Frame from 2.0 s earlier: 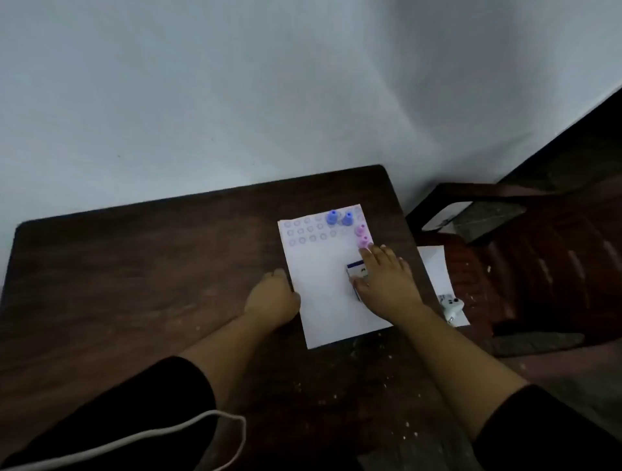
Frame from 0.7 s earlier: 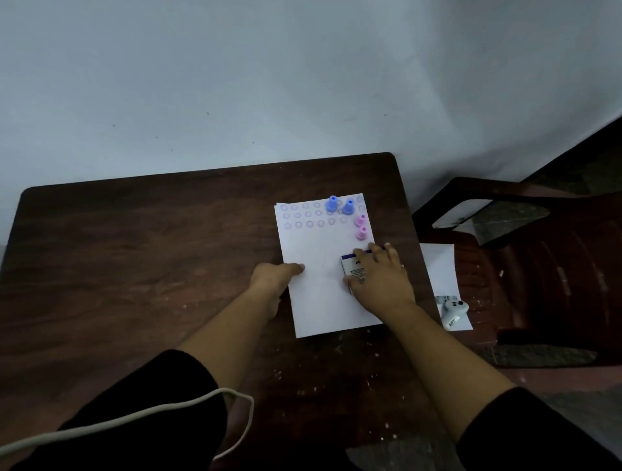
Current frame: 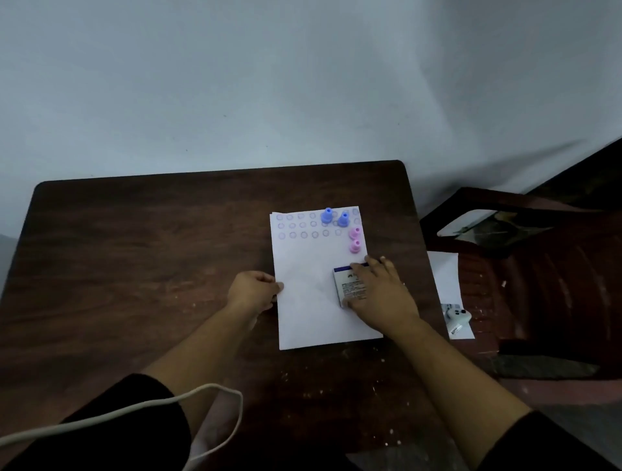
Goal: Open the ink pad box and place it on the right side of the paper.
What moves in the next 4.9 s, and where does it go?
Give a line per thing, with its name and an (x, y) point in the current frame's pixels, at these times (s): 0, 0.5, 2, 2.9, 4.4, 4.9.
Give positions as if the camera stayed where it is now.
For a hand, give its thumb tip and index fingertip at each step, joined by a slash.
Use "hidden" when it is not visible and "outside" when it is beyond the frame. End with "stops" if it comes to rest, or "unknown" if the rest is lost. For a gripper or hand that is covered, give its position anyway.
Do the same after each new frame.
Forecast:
white paper sheet with stamp marks: (319, 278) (255, 302) (211, 313) stops
ink pad box with hinged lid: (352, 286) (274, 312) (215, 346) (216, 343) (193, 404) (183, 411)
pink stamp: (355, 247) (282, 269) (247, 287) stops
pink stamp: (354, 233) (281, 255) (248, 276) stops
blue stamp: (343, 219) (270, 241) (239, 259) stops
blue stamp: (327, 216) (254, 238) (222, 256) stops
left hand: (281, 285)/(278, 284) (204, 317)/(200, 315) (201, 373)/(200, 324) (217, 362)/(215, 305) (212, 366)/(212, 313) (210, 382)/(197, 312)
right hand: (343, 298)/(354, 263) (296, 329)/(284, 289) (249, 356)/(233, 317) (240, 360)/(228, 325) (242, 355)/(227, 327) (248, 305)/(246, 305)

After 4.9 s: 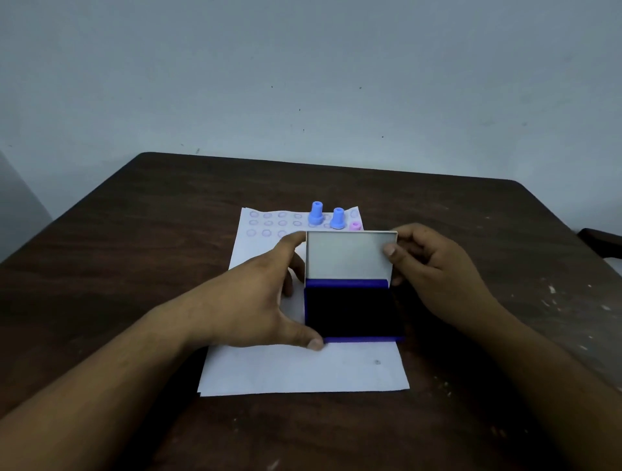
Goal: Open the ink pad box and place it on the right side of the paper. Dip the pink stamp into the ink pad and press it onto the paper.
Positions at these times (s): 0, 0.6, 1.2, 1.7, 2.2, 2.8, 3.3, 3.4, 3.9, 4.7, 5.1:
white paper sheet with stamp marks: (301, 289) (301, 289) (328, 314) (333, 319) (339, 320) stops
ink pad box with hinged lid: (352, 291) (410, 293) (460, 293) (459, 295) (465, 299) stops
pink stamp: (366, 251) (366, 251) (366, 251) (366, 251) (366, 251) (376, 249) (508, 254) (502, 263) (338, 272) (404, 256) (471, 269)
round pink stamp cap: hidden hidden hidden hidden hidden (370, 251) (499, 258) (497, 264) (327, 273) (219, 226) (213, 237)
left hand: (327, 348)/(325, 228) (281, 288)/(293, 242) (279, 337)/(289, 251) (283, 322)/(294, 257) (289, 331)/(298, 266) (319, 296)/(320, 250) (293, 317)/(308, 253) (304, 308)/(315, 249) (336, 295)/(335, 259) (229, 232)/(219, 219) (223, 242)/(216, 210)
right hand: (388, 245)/(384, 246) (436, 246)/(437, 244) (475, 256)/(478, 253) (474, 259)/(475, 254) (407, 240)/(409, 236) (386, 245)/(376, 246) (521, 255)/(514, 241) (526, 262)/(507, 249) (351, 270)/(341, 269) (422, 259)/(406, 238) (493, 274)/(476, 250)

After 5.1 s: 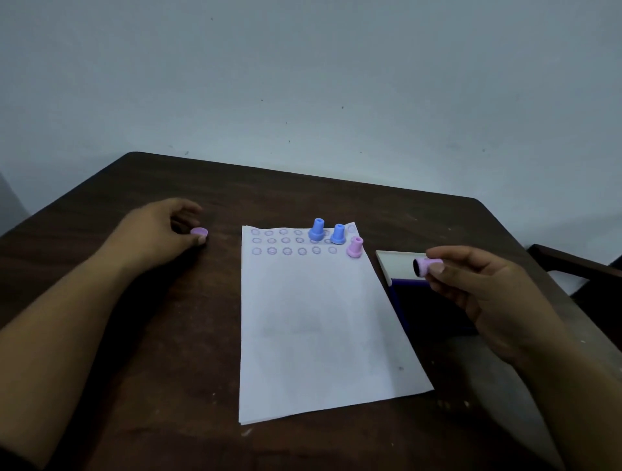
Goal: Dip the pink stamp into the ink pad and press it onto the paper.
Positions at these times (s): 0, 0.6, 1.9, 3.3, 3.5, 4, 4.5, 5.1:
pink stamp: (427, 267) (413, 282) (409, 291) (255, 244) (255, 254) (255, 263) stops
left hand: (207, 238)/(202, 208) (285, 317)/(299, 283) (252, 309)/(262, 238) (252, 306)/(250, 247) (250, 307)/(247, 239) stops
right hand: (441, 269)/(430, 251) (406, 286)/(419, 273) (402, 295)/(409, 289) (252, 246)/(258, 233) (255, 252)/(255, 242) (258, 260)/(256, 253) stops

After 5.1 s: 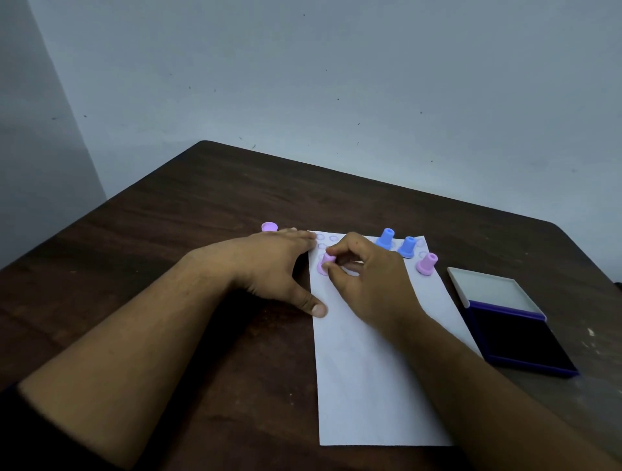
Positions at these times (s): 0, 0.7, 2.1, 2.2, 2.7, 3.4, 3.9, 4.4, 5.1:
pink stamp: (327, 263) (371, 221) (260, 215) (260, 215) (258, 215) (250, 212) (241, 210) (233, 208) (233, 208)
pink stamp: (427, 263) (427, 263) (427, 263) (427, 263) (427, 263) (427, 263) (427, 263) (450, 250) (521, 320)
round pink stamp cap: (269, 227) (269, 227) (260, 222) (259, 222) (257, 222) (250, 220) (241, 218) (233, 216) (233, 216)
left hand: (322, 311)/(316, 239) (327, 293)/(317, 229) (266, 227)/(258, 226) (266, 227)/(259, 225) (264, 226)/(256, 225) (254, 209)/(241, 223) (310, 213)/(306, 188) (341, 267)/(351, 251) (322, 241)/(331, 249)
right hand: (329, 262)/(332, 256) (382, 218)/(380, 211) (260, 215)/(256, 208) (260, 217)/(255, 209) (259, 219)/(257, 213) (283, 194)/(279, 164) (442, 240)/(450, 238) (453, 248)/(452, 243) (520, 321)/(536, 313)

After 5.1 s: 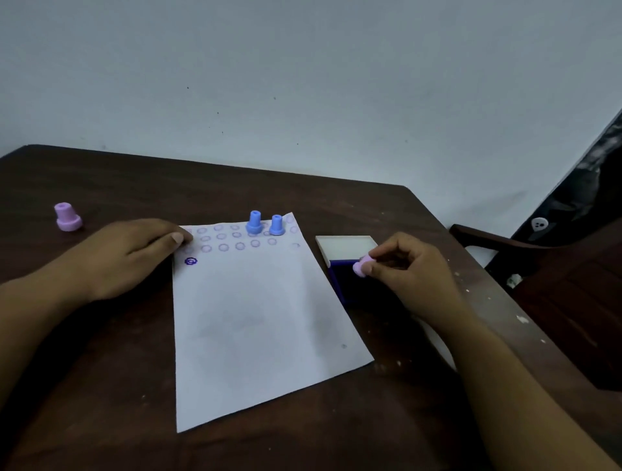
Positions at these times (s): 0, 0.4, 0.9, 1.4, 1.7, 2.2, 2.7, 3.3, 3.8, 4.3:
pink stamp: (363, 266) (350, 278) (349, 278) (351, 247) (235, 214) (207, 251) (207, 256) (206, 255) (230, 217) (199, 185)
left hand: (174, 234)/(192, 241) (172, 233)/(190, 243) (171, 232)/(189, 241) (171, 236)/(188, 240) (185, 274)/(189, 241) stops
right hand: (360, 267)/(371, 258) (350, 278)/(353, 272) (349, 279)/(352, 275) (349, 253)/(359, 231) (236, 218)/(250, 207) (207, 255)/(214, 247) (209, 255)/(210, 251) (207, 253)/(210, 250) (234, 219)/(234, 197) (200, 194)/(209, 186)

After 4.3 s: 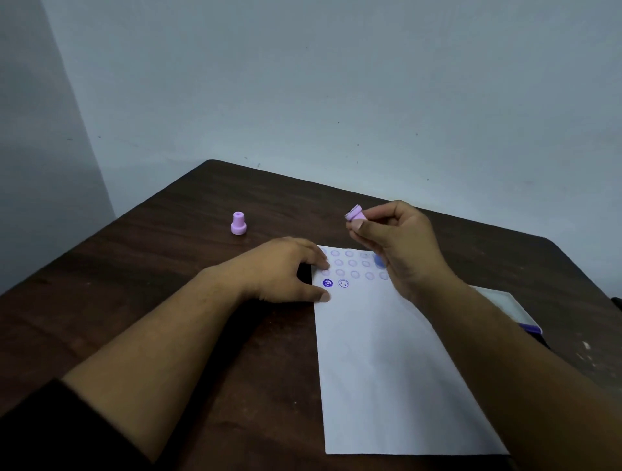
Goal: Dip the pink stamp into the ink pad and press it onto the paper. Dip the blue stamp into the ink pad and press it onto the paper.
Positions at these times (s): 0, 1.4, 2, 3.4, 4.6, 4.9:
pink stamp: (356, 216) (259, 220) stops
blue stamp: (407, 260) (407, 260) (409, 257) (500, 340) (364, 275) (360, 279)
right hand: (355, 224)/(363, 217) (414, 192)/(412, 176) (406, 259)/(403, 249) (499, 345)/(502, 337) (365, 279)/(369, 273) (359, 279)/(361, 274)

